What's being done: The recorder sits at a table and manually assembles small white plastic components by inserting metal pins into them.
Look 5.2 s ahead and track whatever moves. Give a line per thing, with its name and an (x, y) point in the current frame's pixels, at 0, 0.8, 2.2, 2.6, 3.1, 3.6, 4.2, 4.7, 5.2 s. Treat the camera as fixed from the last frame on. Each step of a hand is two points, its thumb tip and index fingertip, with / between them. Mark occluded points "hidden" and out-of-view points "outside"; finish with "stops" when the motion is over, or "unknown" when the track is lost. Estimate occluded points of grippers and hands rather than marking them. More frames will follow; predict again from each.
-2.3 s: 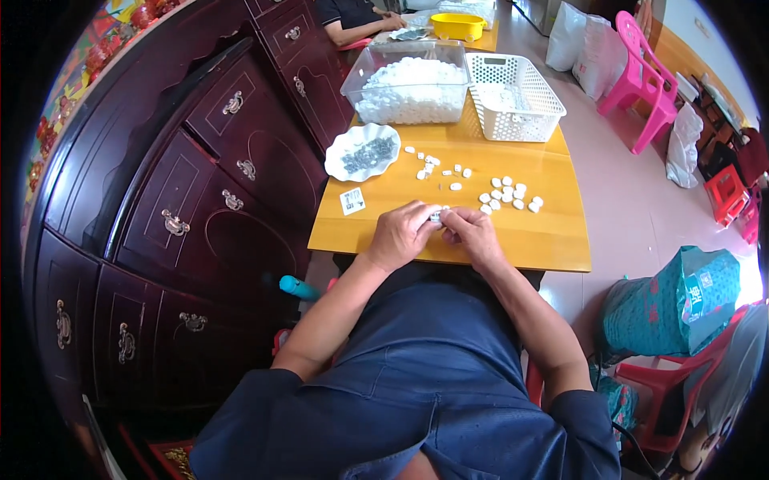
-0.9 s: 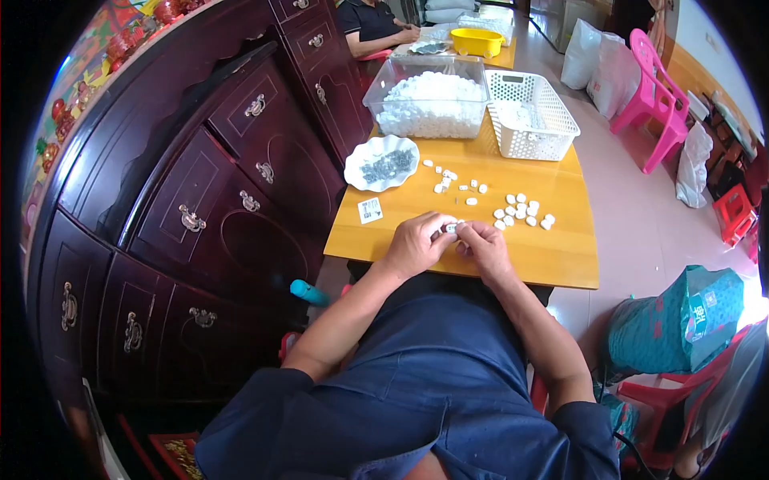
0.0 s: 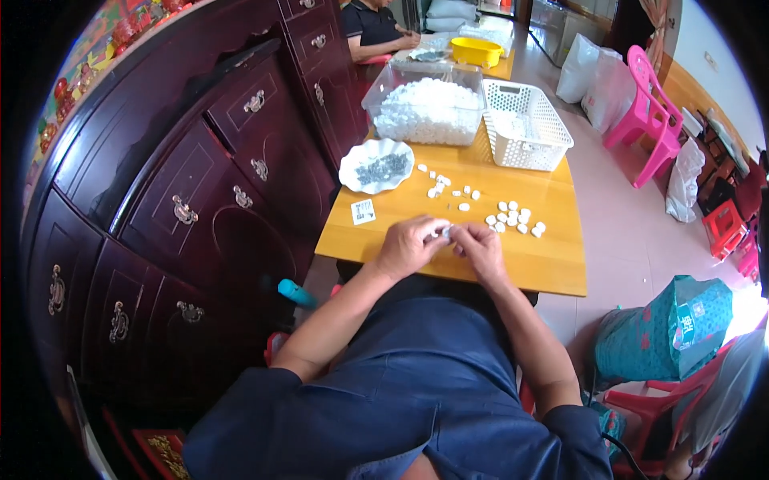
left hand: (445, 239)/(445, 226) (440, 208)/(438, 207) (455, 224)/(450, 224) (451, 225)/(450, 224) (449, 226)/(448, 224) (449, 226)/(446, 225) (450, 224)/(443, 226) (430, 208)/(427, 210) (419, 203)/(417, 207)
right hand: (454, 230)/(450, 240) (509, 223)/(513, 229) (464, 223)/(455, 232) (462, 226)/(455, 232) (459, 227)/(454, 230) (457, 229)/(454, 232) (459, 228)/(458, 230) (478, 209)/(479, 211) (459, 199)/(459, 198)

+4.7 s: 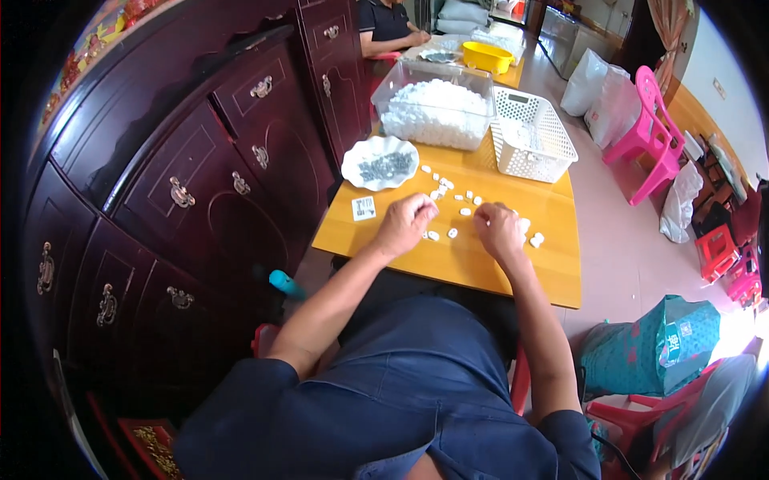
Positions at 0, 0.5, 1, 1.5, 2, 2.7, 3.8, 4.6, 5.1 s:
small white plastic component: hidden hidden hidden hidden hidden (462, 218) (454, 239) stops
left hand: (434, 211)/(432, 213) (424, 205)/(421, 209) (419, 206)/(416, 208) (419, 206)/(416, 209) (416, 203)/(414, 206) (434, 212)/(430, 216) (452, 230)/(447, 234) (454, 238)/(454, 237) (449, 233)/(449, 233)
right hand: (480, 217)/(481, 218) (462, 204)/(462, 203) (458, 228)/(460, 222) (456, 223)/(461, 218) (425, 231)/(430, 231) (461, 225)/(463, 220) (461, 237)/(456, 245) (463, 239)/(458, 243) (460, 238)/(454, 238)

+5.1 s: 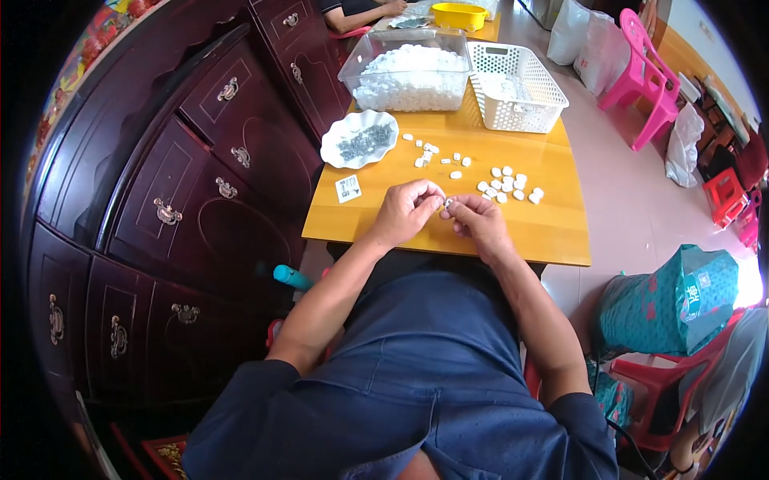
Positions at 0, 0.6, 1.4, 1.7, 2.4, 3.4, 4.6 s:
small white plastic component: (448, 203) (449, 203) (456, 196) (460, 193) stops
left hand: (439, 200)/(439, 201) (439, 200)/(439, 201) (427, 194)/(429, 183) (429, 198)/(429, 190) (438, 185)/(440, 186) (430, 186)/(431, 182) (519, 272)/(531, 262)
right hand: (452, 203)/(446, 205) (452, 205)/(447, 203) (459, 198)/(455, 197) (463, 195)/(459, 194) stops

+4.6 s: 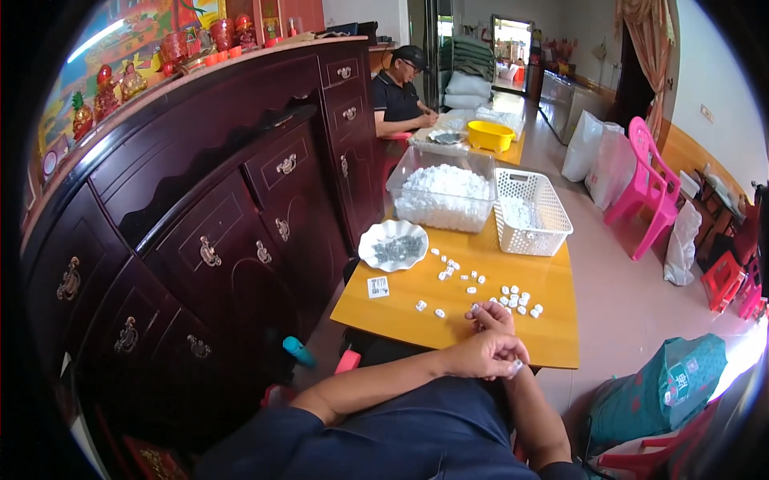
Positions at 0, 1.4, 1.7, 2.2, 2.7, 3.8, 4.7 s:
small white plastic component: (476, 307) (461, 314) (462, 314) (462, 315) (462, 316) (461, 313) (455, 317)
white oval plastic shell: (517, 365) (452, 310) (452, 310) (452, 311) (453, 312) hidden hidden
left hand: (516, 371)/(526, 363) (450, 316)/(457, 305) (450, 316)/(457, 305) (449, 316)/(458, 304) (451, 317)/(458, 307) (462, 324)/(465, 303) (458, 324)/(461, 311)
right hand: (476, 307)/(474, 307) (463, 317)/(460, 313) (465, 315)/(461, 313) (465, 317)/(461, 314) (463, 318)/(460, 318) (465, 312)/(460, 317) (463, 312)/(457, 323)

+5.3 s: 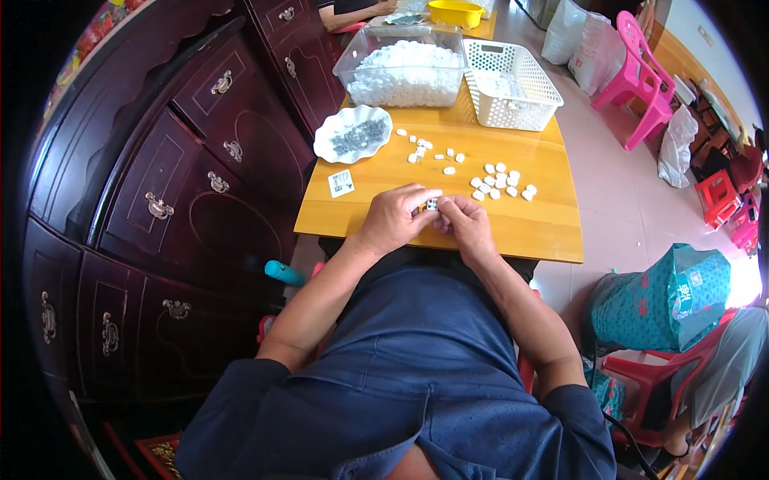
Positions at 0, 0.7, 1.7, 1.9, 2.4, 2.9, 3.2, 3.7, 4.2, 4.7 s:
small white plastic component: (431, 204) (436, 196) (434, 202) (435, 202) (434, 203) (434, 202) (458, 195) (484, 199) (506, 202) (506, 202)
left hand: (435, 212)/(438, 193) (436, 203)/(429, 208) (432, 209)/(438, 194) (434, 209)/(436, 195) (435, 207)/(436, 198) (431, 208)/(435, 196) (415, 198)/(418, 180) (410, 194)/(411, 193) (418, 197)/(415, 198) (455, 215)/(453, 213)
right hand: (441, 200)/(434, 212) (444, 196)/(436, 200) (444, 199)/(436, 207) (444, 200)/(436, 208) (443, 201)/(434, 209) (442, 200)/(435, 209) (465, 193)/(461, 200) (516, 200)/(521, 205) (519, 192)/(526, 195) (415, 190)/(417, 186)

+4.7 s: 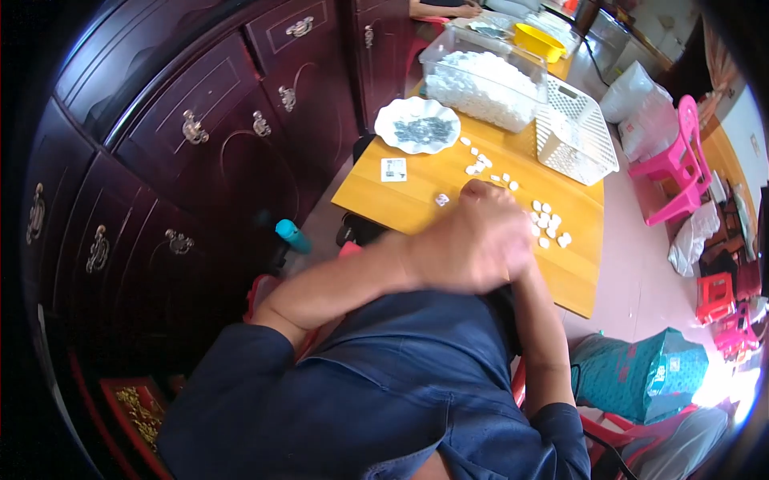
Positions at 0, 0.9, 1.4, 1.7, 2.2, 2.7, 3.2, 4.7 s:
small white plastic component: (442, 199) (442, 199) (442, 199) (469, 217) (464, 225) (462, 215) (463, 217) (452, 223)
left hand: (524, 247)/(522, 245) (444, 221)/(445, 217) (446, 215)/(447, 214) (460, 222)/(462, 215) (458, 221)/(458, 218) (450, 214)/(458, 210) (448, 213)/(455, 196) (447, 217)/(454, 201)
right hand: (466, 201)/(468, 198) (452, 192)/(459, 191) (469, 179)/(476, 179) (474, 207)/(477, 207) (471, 215)/(464, 218) (467, 214)/(458, 221) (465, 215)/(459, 218) (455, 221)/(451, 224)

